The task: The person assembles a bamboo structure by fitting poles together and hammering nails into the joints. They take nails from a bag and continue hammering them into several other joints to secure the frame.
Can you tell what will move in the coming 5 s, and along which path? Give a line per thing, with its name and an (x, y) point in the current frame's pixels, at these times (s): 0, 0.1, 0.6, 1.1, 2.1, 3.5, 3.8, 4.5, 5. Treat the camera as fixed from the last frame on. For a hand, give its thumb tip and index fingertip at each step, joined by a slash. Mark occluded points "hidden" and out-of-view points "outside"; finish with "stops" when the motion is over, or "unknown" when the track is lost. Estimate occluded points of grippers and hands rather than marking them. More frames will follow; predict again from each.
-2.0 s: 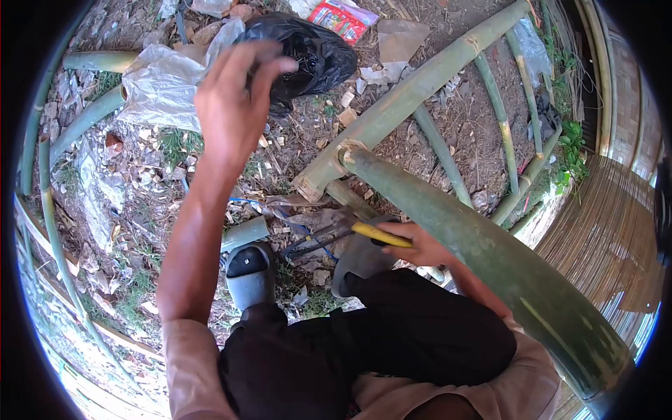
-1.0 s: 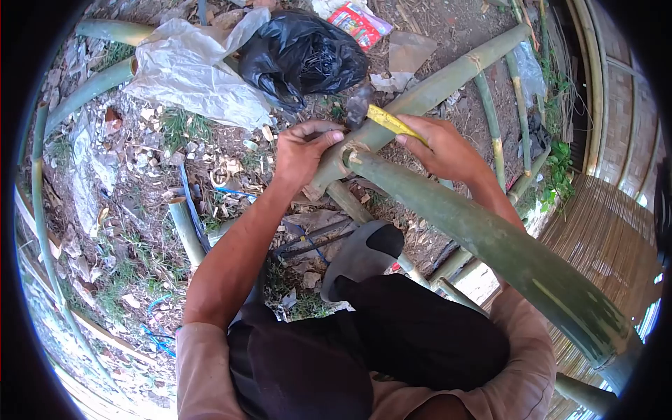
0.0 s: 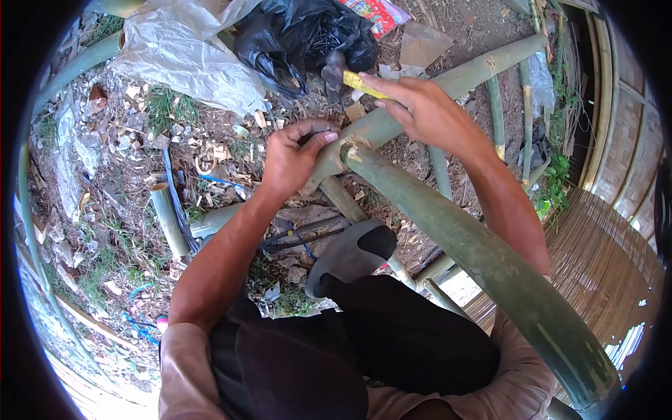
hammer with yellow and black handle: (378, 90) (377, 74) (402, 110) (366, 88) (422, 64) (366, 92) (361, 92) (370, 73) (368, 112)
black plastic bag of nails: (304, 40) (304, 40) (304, 40) (304, 40) (315, 17) (276, 16) stops
left hand: (331, 135)/(334, 130) (333, 134)/(335, 129) (334, 133)/(323, 109) (334, 133)/(305, 100) (301, 45)/(299, 0) (340, 179)/(309, 149) (342, 181)/(310, 150) (347, 178)/(309, 155) (345, 176)/(309, 154)
right hand: (388, 105)/(363, 79) (386, 91)/(370, 62) (410, 122)/(388, 94) (378, 99)/(356, 79) (421, 80)/(408, 56) (380, 83)/(357, 64) (380, 94)/(353, 74) (396, 99)/(367, 73) (387, 101)/(367, 78)

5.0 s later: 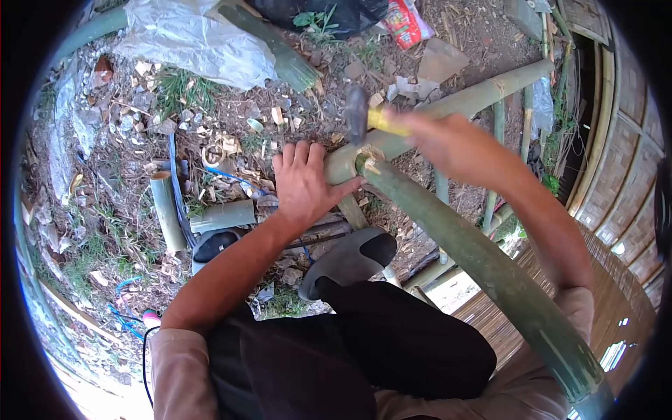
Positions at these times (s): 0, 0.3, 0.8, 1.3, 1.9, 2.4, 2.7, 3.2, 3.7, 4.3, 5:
hammer with yellow and black handle: (397, 125) (399, 106) (394, 119) (451, 177) (437, 198) (388, 289) (383, 292) (373, 278) (366, 268) (413, 341) (379, 329)
black plastic bag of nails: (318, 10) (318, 10) (318, 10) (318, 10) (318, 10) outside outside (318, 14) (314, 12) (425, 43) (425, 43)
left hand: (356, 183)/(323, 157) (356, 183)/(322, 157) (357, 185)/(323, 156) (449, 242)/(469, 217) (434, 120)/(451, 93) outside outside outside outside unknown
right hand: (417, 118)/(400, 91) (420, 109)/(407, 77) (406, 146)/(385, 120) (446, 177)/(445, 159) (425, 211)/(433, 191) (378, 291)/(396, 272) (370, 295)/(390, 274) (357, 286)/(377, 262) (353, 276)/(375, 251) (405, 340)/(415, 329) (373, 335)/(375, 327)

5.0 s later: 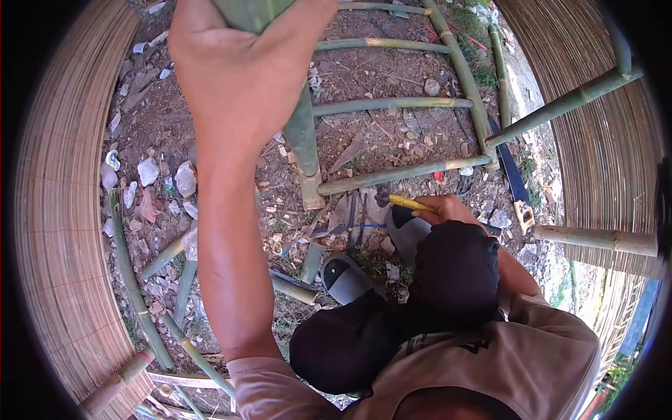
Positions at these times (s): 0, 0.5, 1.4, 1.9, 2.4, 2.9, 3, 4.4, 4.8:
hammer with yellow and black handle: (420, 207) (461, 158) hidden hidden hidden hidden hidden hidden (469, 125)
right hand: (418, 215)/(419, 210) (462, 172)/(457, 153) unknown

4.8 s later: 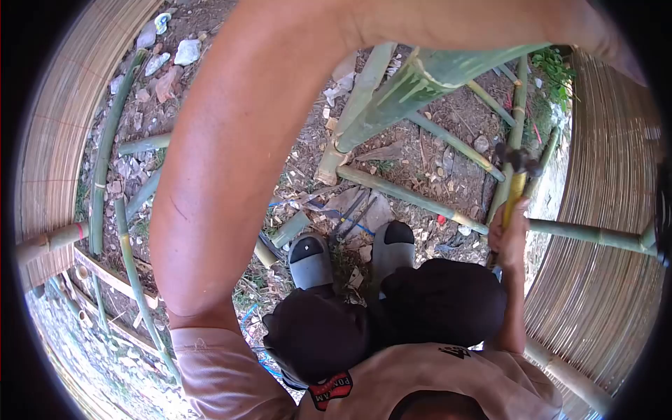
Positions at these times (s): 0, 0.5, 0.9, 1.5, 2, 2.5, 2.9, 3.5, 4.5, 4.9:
hammer with yellow and black handle: (512, 204) (453, 203) (427, 201) (417, 211) (399, 170) (378, 171) (374, 137) (403, 189) (409, 195) (409, 194)
right hand: (530, 200)/(503, 224) (456, 199)/(447, 228) (431, 203)/(422, 227) (418, 207)/(412, 226) (404, 156)/(394, 163) (381, 154)/(375, 153) (378, 147)/(376, 126) (403, 195)/(406, 180) (407, 202)/(411, 189) (407, 203)/(412, 189)

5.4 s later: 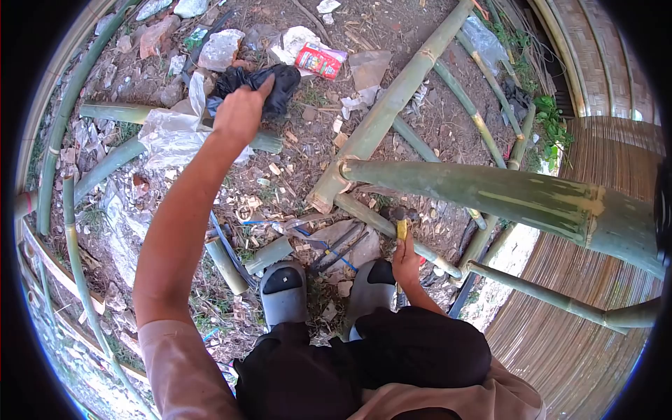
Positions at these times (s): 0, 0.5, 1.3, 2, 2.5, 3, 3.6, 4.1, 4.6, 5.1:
hammer with yellow and black handle: (402, 236) (402, 237) (402, 236) (406, 237) (403, 241) (369, 245) (396, 226) (378, 221) (382, 222) (416, 237)
left hand: (254, 105)/(269, 84) (266, 125)/(268, 106) (255, 89)/(274, 73) (236, 91)/(234, 90) (328, 190)/(313, 170) (323, 192)/(320, 172) (358, 187)/(329, 162) (353, 183)/(329, 163) (352, 181)/(330, 164) (354, 184)/(325, 157)
right hand: (398, 244)/(405, 230) (399, 243)/(405, 230) (398, 243)/(405, 231) (404, 236)/(403, 229) (405, 216)/(401, 216) (380, 223)/(384, 213) (407, 206)/(408, 197) (390, 183)/(388, 189) (393, 181)/(390, 185) (408, 225)/(413, 208)

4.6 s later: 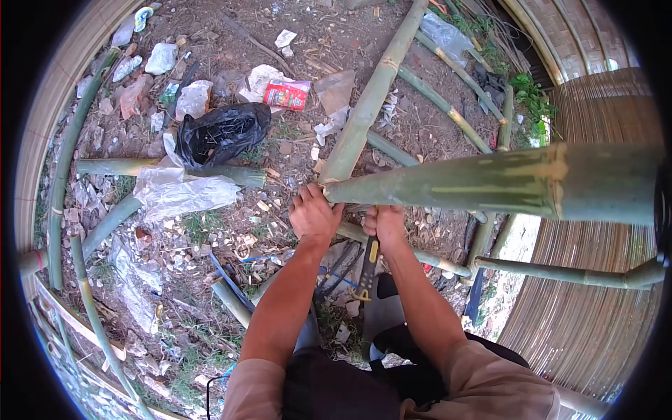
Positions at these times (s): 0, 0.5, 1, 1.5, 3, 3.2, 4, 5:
hammer with yellow and black handle: (374, 237) (413, 246) (403, 256) (397, 226) (391, 239) stops
left hand: (338, 204)/(313, 192) (340, 206)/(308, 186) (374, 222)/(356, 199) (345, 174)/(322, 143) (281, 217)/(279, 206) (220, 149)/(222, 137) (213, 145)/(208, 141) (209, 143)/(201, 132)
right hand: (378, 196)/(374, 200) (400, 236)/(404, 218) (402, 231)/(394, 234) (406, 201)/(399, 200) (394, 214)/(386, 208) (388, 216)/(383, 208) (384, 215)/(388, 201) (387, 218)/(388, 204)

